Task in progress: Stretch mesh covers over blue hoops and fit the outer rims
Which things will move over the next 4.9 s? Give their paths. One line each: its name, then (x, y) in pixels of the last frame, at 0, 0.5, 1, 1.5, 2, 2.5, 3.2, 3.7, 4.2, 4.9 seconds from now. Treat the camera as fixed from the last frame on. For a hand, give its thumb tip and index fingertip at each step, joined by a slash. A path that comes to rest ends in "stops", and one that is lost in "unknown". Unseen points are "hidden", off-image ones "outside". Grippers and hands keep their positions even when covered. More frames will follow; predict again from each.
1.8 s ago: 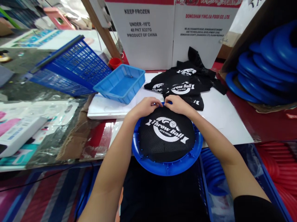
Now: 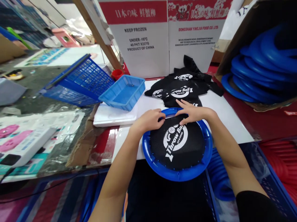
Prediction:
left hand: (164, 120)/(165, 121) (164, 113)/(163, 115) (163, 111)/(163, 114) (164, 112)/(165, 109) (171, 114)/(172, 113) (168, 112)/(169, 111) (166, 112)/(169, 111) (166, 118)/(166, 117) (173, 123)/(176, 118) (168, 122)/(164, 122)
right hand: (180, 126)/(177, 118) (180, 113)/(180, 112) (178, 109)/(178, 110) (179, 109)/(179, 111) (174, 112)/(174, 112) (170, 109)/(171, 112) (173, 110)/(172, 112) (187, 108)/(187, 108) (183, 125)/(179, 119) (177, 119)/(179, 117)

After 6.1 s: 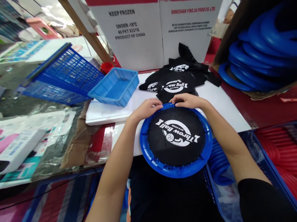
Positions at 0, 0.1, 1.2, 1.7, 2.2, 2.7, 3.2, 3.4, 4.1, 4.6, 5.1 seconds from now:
blue hoop with black Throw Ball mesh: (176, 139) (176, 140) (176, 140) (172, 140) (175, 136) (176, 138) (177, 137) (177, 137) (175, 137) (168, 138) (169, 138)
blue outer rim ring: hidden hidden hidden hidden (273, 44) (206, 96) (227, 88) (227, 88) (211, 101) (220, 93) (217, 101)
left hand: (163, 107)/(164, 109) (165, 106)/(166, 108) (166, 107)/(167, 104) (168, 111)/(170, 108) (165, 115)/(180, 111) (169, 115)/(180, 110) (170, 113)/(181, 108) (170, 114)/(182, 108) (195, 121)/(199, 112) (183, 118)/(186, 111) (183, 117)/(189, 109)
right hand: (175, 106)/(173, 106) (173, 107)/(171, 107) (170, 106)/(171, 107) (223, 66)/(222, 61) (264, 55)/(269, 41) (211, 124)/(201, 117) (237, 122)/(244, 107) (234, 125)/(238, 110) (223, 127)/(223, 111) (230, 124)/(234, 108) (228, 129)/(232, 113)

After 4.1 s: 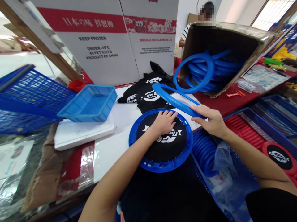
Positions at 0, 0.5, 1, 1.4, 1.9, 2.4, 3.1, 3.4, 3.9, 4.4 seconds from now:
blue hoop with black Throw Ball mesh: (161, 139) (155, 142) (155, 142) (156, 141) (157, 140) (148, 134) (142, 147) (143, 151) (150, 148) (166, 143)
blue outer rim ring: (179, 101) (184, 95) (184, 101) (184, 103) (162, 126) (159, 117) (144, 139) (143, 145) (150, 144) (166, 138)
left hand: (175, 121)/(176, 113) (164, 120)/(166, 115) (164, 120)/(168, 112) (158, 131)/(161, 126) (169, 171)/(163, 160) (176, 148)/(157, 137) (135, 168)/(127, 138) (147, 171)/(135, 138) (157, 171)/(145, 141) (165, 166)/(150, 137)
right hand: (191, 118)/(188, 107) (195, 115)/(194, 103) (195, 119)/(194, 107) (198, 126)/(199, 114) (171, 150)/(161, 147) (180, 131)/(171, 122) (185, 157)/(172, 144) (179, 160)/(162, 147) (189, 160)/(168, 151) (194, 150)/(182, 144)

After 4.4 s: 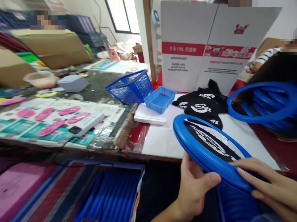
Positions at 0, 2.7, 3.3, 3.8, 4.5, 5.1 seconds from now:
blue hoop with black Throw Ball mesh: (216, 157) (205, 142) (214, 141) (210, 148) stops
blue outer rim ring: (217, 153) (206, 141) (215, 140) (212, 144) (215, 143) (211, 145)
right hand: (244, 186)/(231, 170) (217, 178)/(210, 165) (228, 175)/(217, 163) (245, 185)/(236, 165) (249, 185)/(242, 162) (249, 189)/(239, 164)

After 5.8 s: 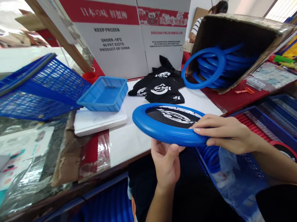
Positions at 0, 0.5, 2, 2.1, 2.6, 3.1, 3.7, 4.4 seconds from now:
blue hoop with black Throw Ball mesh: (172, 126) (169, 129) (166, 138) (166, 138) (165, 138) (164, 142) (164, 142) (164, 139)
blue outer rim ring: (172, 123) (169, 129) (166, 138) (166, 138) (165, 138) (164, 142) (164, 142) (164, 139)
left hand: (175, 142)/(165, 125) (166, 145)/(162, 140) (168, 161)/(158, 155) (168, 161)/(157, 155) (166, 161)/(156, 155) (169, 166)/(154, 157) (165, 167)/(151, 158) (161, 161)/(148, 153)
right hand: (207, 144)/(193, 132) (185, 156)/(176, 154) (199, 134)/(195, 133) (199, 134)/(195, 133) (197, 129)/(194, 130) (193, 128)/(190, 129) (192, 129)/(191, 130) (198, 132)/(191, 130)

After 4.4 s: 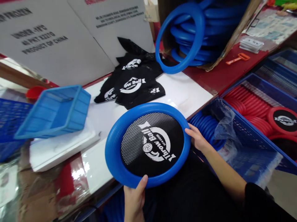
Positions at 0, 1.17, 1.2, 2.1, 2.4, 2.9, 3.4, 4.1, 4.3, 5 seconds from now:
blue hoop with black Throw Ball mesh: (148, 145) (184, 159) (184, 159) (169, 168) (180, 154) (180, 157) (171, 166) (176, 162) (173, 160) (176, 156)
blue outer rim ring: (148, 145) (185, 163) (185, 163) (170, 173) (181, 157) (182, 162) (172, 172) (178, 166) (175, 165) (177, 159)
left hand: (148, 171)/(137, 161) (176, 178)/(170, 167) (176, 177)/(170, 166) unknown
right hand: (184, 128)/(179, 125) (194, 167)/(182, 152) (196, 170)/(182, 155) (204, 148)/(193, 136) (197, 150)/(190, 143) (198, 165)/(186, 151) (207, 153)/(190, 136) (211, 178)/(192, 152) (196, 179)/(184, 158) (189, 161)/(183, 149)

